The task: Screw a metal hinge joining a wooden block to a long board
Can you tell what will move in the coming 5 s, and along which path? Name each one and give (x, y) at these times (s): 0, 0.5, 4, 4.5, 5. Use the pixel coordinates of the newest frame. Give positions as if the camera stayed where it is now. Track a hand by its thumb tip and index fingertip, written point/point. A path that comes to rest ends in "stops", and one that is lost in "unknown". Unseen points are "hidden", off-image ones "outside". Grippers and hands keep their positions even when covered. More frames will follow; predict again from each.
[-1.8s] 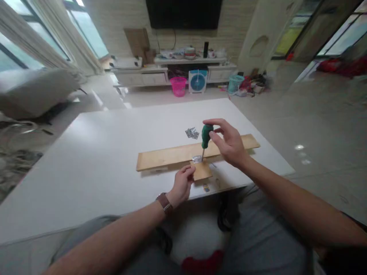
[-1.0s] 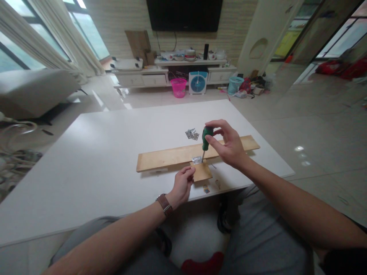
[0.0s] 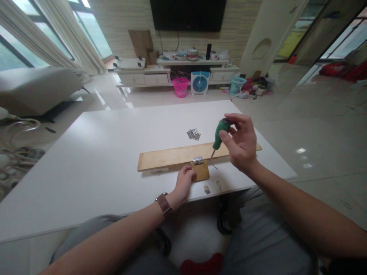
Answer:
green-handled screwdriver: (220, 136) (199, 183) (191, 202) (194, 196) (204, 191)
small wooden block: (201, 172) (193, 169) stops
left hand: (197, 173)/(195, 170) (190, 184)/(190, 178) (196, 216)/(204, 202) unknown
right hand: (220, 131)/(224, 117) (185, 191)/(179, 174) (182, 220)/(172, 202) (175, 208)/(176, 194) (182, 186)/(186, 177)

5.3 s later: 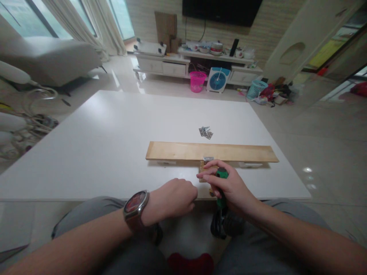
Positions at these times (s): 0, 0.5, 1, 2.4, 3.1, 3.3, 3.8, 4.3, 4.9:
green-handled screwdriver: (221, 189) (227, 185) (225, 186) (227, 185) (224, 186) (225, 186) (227, 185) (224, 186) (229, 183)
left hand: (191, 200)/(187, 202) (196, 166)/(196, 170) (198, 166)/(199, 169) (198, 164)/(199, 167) (194, 164)/(196, 166) (196, 163)/(197, 165) (198, 162)/(199, 165) (194, 163)/(196, 166) (196, 161)/(200, 162)
right hand: (202, 175)/(205, 170) (210, 170)/(213, 164) (209, 174)/(212, 165) (209, 174)/(212, 165) (206, 177)/(206, 168) (207, 176)/(209, 167) (209, 174)/(213, 160) (206, 179)/(208, 162) (211, 174)/(214, 158)

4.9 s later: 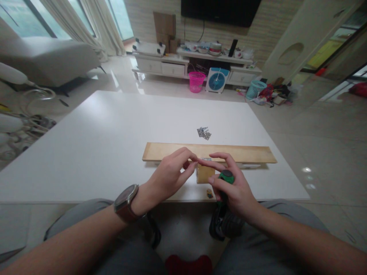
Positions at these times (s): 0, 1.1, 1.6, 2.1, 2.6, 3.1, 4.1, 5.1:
green-handled screwdriver: (225, 186) (224, 185) (252, 158) (247, 160) (237, 159) (241, 159) (254, 165) (245, 168)
small dark screw: hidden hidden (224, 171) (224, 171) (224, 171) (225, 173) (221, 179) (203, 185)
left hand: (193, 162)/(196, 164) (193, 162)/(194, 163) (198, 185)/(202, 189) (202, 200)/(201, 202) (204, 205)/(202, 205) (200, 196)/(197, 198) (211, 187)/(214, 173) (211, 186)/(208, 192)
right hand: (207, 177)/(211, 159) (206, 177)/(209, 159) (245, 144)/(250, 139) (237, 149)/(239, 150) (228, 147)/(232, 152) (232, 145)/(235, 150) (263, 140)/(267, 149) (256, 146)/(260, 153)

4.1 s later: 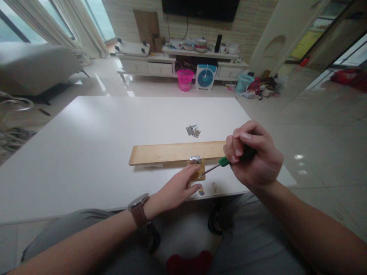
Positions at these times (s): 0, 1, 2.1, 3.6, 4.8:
green-handled screwdriver: (231, 159) (223, 163) (217, 144) (209, 140) (202, 139)
small dark screw: (200, 176) (194, 183) (195, 177) hidden hidden
left hand: (201, 185)/(203, 170) (200, 183)/(199, 190) (199, 179)/(200, 185) (194, 180)/(195, 174) (193, 180)/(194, 174)
right hand: (237, 134)/(242, 142) (231, 140)/(235, 147) (210, 147)/(215, 128) (203, 146)/(211, 123) (210, 143)/(208, 119)

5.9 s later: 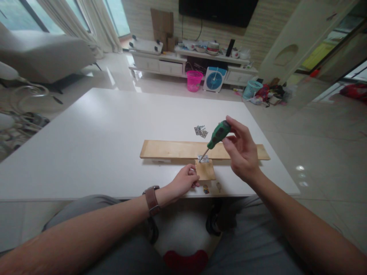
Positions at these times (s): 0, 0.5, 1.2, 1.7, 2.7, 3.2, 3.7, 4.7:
right hand: (221, 141)/(225, 119) (221, 142)/(225, 118) (213, 146)/(226, 116) (206, 144)/(216, 121) (204, 145)/(212, 126) (204, 147)/(210, 131) (205, 146)/(209, 131) (202, 149)/(205, 141)

